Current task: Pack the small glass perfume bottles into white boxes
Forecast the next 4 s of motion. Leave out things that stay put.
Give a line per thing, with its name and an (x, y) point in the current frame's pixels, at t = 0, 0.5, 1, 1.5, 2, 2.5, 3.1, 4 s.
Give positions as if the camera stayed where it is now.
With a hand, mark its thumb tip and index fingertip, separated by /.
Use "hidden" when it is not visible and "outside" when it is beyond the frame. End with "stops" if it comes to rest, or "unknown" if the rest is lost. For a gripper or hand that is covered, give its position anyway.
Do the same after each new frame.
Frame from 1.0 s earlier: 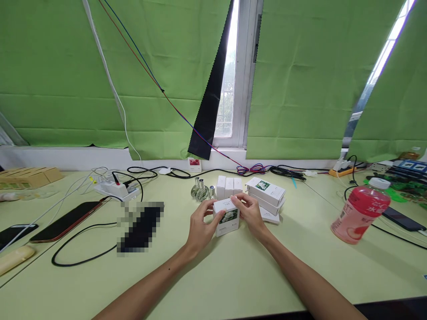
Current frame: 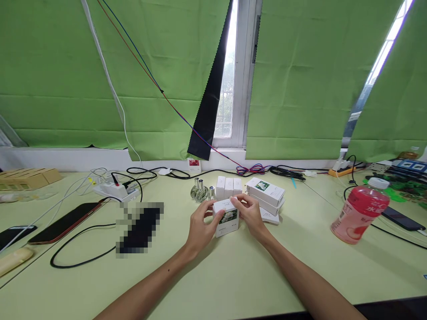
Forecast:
right hand: (232, 199)/(232, 203) (232, 198)/(232, 201) (232, 199)/(232, 201) (231, 199)/(233, 202) (234, 195)/(237, 206) (233, 196)/(238, 206) (234, 197)/(237, 205) (230, 199)/(240, 208)

